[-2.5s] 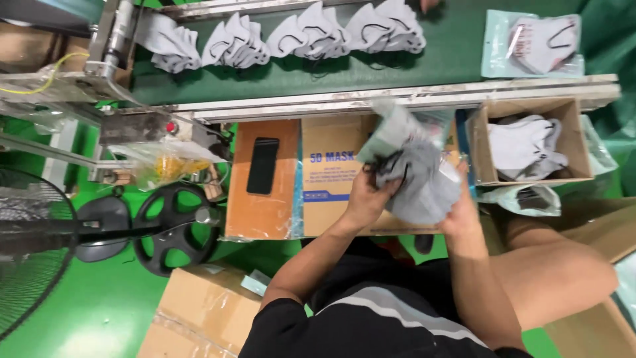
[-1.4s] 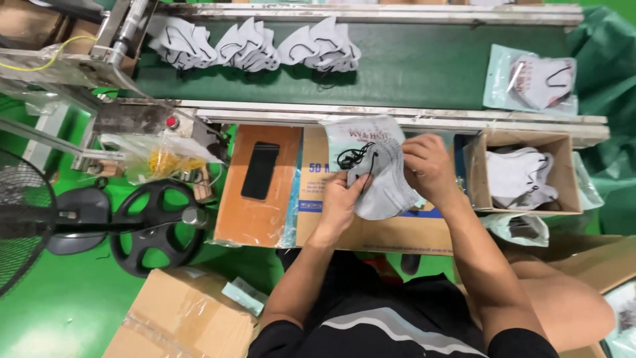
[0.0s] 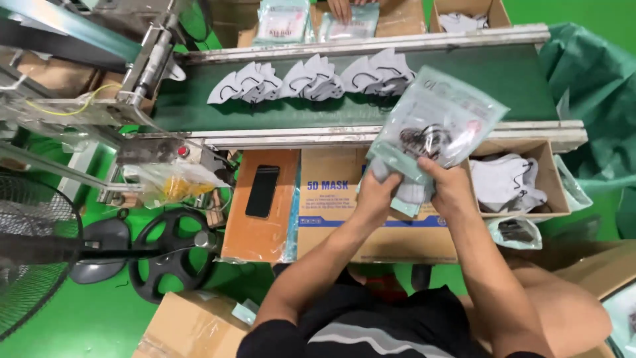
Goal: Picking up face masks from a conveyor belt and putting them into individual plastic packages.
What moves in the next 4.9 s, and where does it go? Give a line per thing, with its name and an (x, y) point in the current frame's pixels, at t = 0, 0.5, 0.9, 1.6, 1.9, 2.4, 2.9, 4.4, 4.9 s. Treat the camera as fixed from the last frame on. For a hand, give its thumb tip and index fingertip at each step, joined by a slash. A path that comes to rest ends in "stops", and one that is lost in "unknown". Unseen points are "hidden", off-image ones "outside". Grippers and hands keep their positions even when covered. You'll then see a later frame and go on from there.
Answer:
stack of grey face masks: (417, 164) (416, 127) (413, 182) (463, 215) (461, 210) (459, 215) (463, 208) (538, 71) hidden
mint-green plastic package: (437, 124) (416, 127) (413, 178) (462, 211) (461, 207) (462, 209) (463, 202) (531, 77) hidden
stack of grey face masks: (312, 80) (312, 80) (312, 80) (312, 80) (312, 80) (312, 80) (312, 80) hidden (371, 203)
left hand: (401, 171)/(399, 158) (364, 155)/(384, 149) (387, 196)/(381, 193) (437, 214)/(435, 206) (438, 209)/(440, 200) (433, 204)/(430, 198) (419, 201)/(425, 187) unknown
right hand: (424, 159)/(428, 140) (401, 168)/(403, 152) (416, 221)/(422, 198) (478, 208)/(476, 204) (473, 207)/(475, 201) (476, 203)/(480, 199) (486, 207)/(477, 196) (456, 166)/(462, 155) (382, 212)/(381, 187)

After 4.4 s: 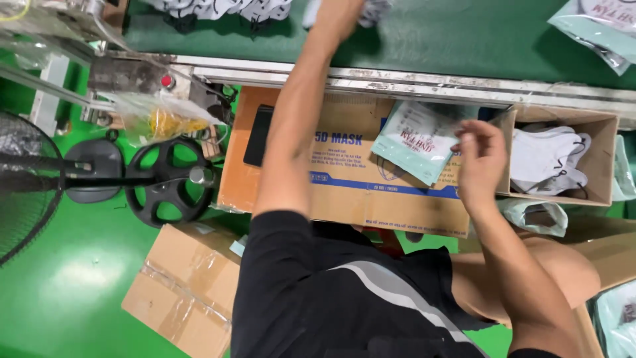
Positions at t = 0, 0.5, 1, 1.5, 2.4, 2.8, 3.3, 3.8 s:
stack of grey face masks: hidden (365, 165) (354, 164) (337, 156) (400, 189) (413, 170) (438, 126) (421, 204)
mint-green plastic package: (417, 139) (417, 139) (417, 139) (425, 138) (423, 127) (463, 112) (442, 124) (423, 192)
right hand: (468, 135)/(479, 122) (376, 176)/(378, 150) (357, 181)/(378, 134) (421, 169)/(421, 162) (415, 177)/(429, 167) (424, 166)/(434, 137) (403, 165)/(406, 153) (428, 181)/(435, 167)

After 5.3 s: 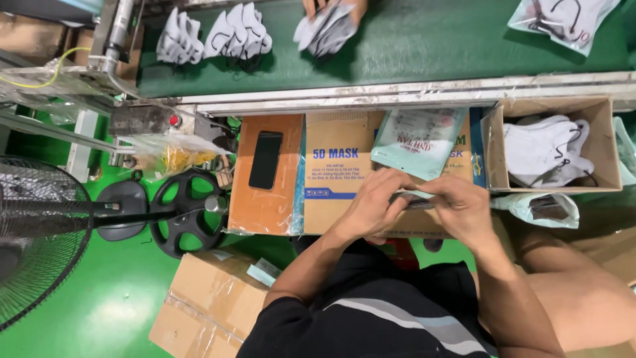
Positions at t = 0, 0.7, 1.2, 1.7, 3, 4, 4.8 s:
mint-green plastic package: (417, 196) (430, 193) hidden hidden hidden hidden hidden
stack of grey face masks: (238, 34) (238, 34) (308, 57) (355, 73) (343, 173) (396, 175) (425, 130)
mint-green plastic package: (417, 139) (417, 139) (417, 139) (417, 139) (420, 146) (404, 136) (427, 130)
left hand: (405, 197)/(409, 187) (399, 186)/(393, 180) unknown
right hand: (433, 190)/(430, 183) (451, 177)/(450, 174) (587, 140)/(573, 139) (449, 156)/(456, 144) (420, 172)/(418, 165) (411, 165)/(439, 134) (403, 167)/(408, 152)

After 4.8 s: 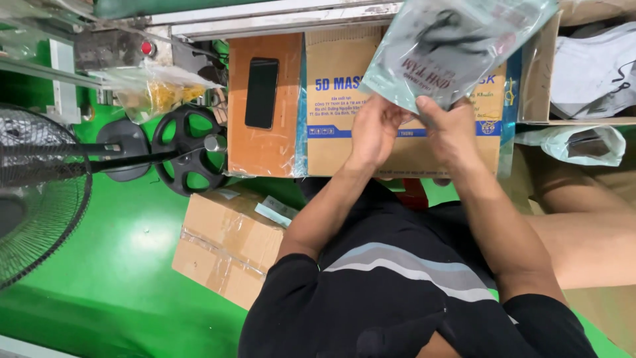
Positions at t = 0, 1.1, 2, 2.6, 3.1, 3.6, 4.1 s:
stack of grey face masks: (452, 48) (434, 142) (450, 99) (551, 21) outside stops
mint-green plastic package: (455, 48) (434, 136) (452, 87) outside stops
stack of grey face masks: hidden hidden hidden hidden outside (420, 112) (367, 112)
left hand: (383, 93)/(400, 88) (427, 141)/(426, 129) (406, 68)/(382, 53) unknown
right hand: (421, 99)/(427, 78) (446, 131)/(453, 131) (522, 62)/(522, 69) (490, 148)/(489, 144) (506, 171)/(502, 161) (409, 115)/(410, 81) (370, 141)/(388, 78)

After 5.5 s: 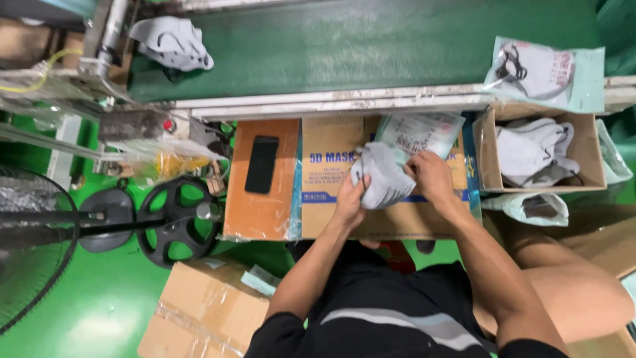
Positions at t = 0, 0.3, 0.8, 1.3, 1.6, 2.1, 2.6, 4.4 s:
stack of grey face masks: (384, 175) (393, 183) (386, 177) (399, 161) (413, 138) (385, 161) (386, 182) (535, 48)
mint-green plastic package: (419, 135) (412, 140) (394, 134) (432, 110) (418, 122) (380, 164) (381, 179) (531, 53)
stack of grey face masks: (172, 43) (172, 43) (172, 43) (172, 43) (172, 43) (172, 43) (172, 43) (242, 21)
left hand: (368, 176)/(370, 162) (382, 182)/(386, 180) (378, 178)/(375, 167) (380, 181)/(385, 176) (354, 161)/(372, 159) (360, 174)/(360, 178) (371, 193)/(351, 166) (292, 57)/(267, 2)
right hand: (408, 171)/(410, 168) (411, 165)/(414, 162) (403, 162)/(430, 135) (413, 155)/(420, 137) (391, 169)/(393, 154) (396, 179)/(409, 159) (390, 180)/(392, 170) unknown

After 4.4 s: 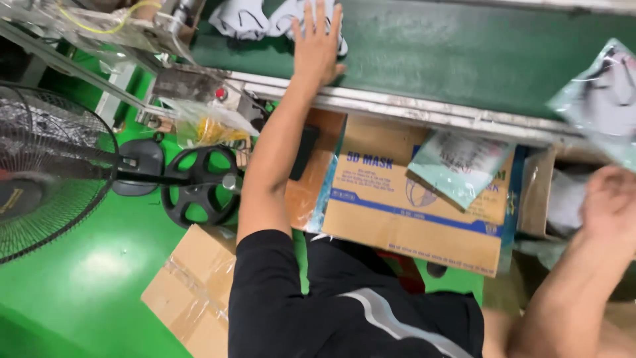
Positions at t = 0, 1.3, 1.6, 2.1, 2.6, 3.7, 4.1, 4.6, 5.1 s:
stack of grey face masks: (308, 22) (384, 204) (375, 197) (382, 199) (387, 205) (366, 182) (384, 196) (412, 211) (407, 213)
mint-green plastic package: (459, 166) (459, 166) (459, 166) (459, 166) (459, 166) (442, 167) (445, 162) (425, 175) (416, 157)
left hand: (348, 62)/(336, 4) (375, 223)/(360, 175) (369, 204)/(360, 183) (372, 216)/(365, 174) (377, 211)/(381, 187) (357, 183)/(357, 172) (371, 194)/(370, 174) (401, 199)/(402, 196) (392, 200)/(391, 186)

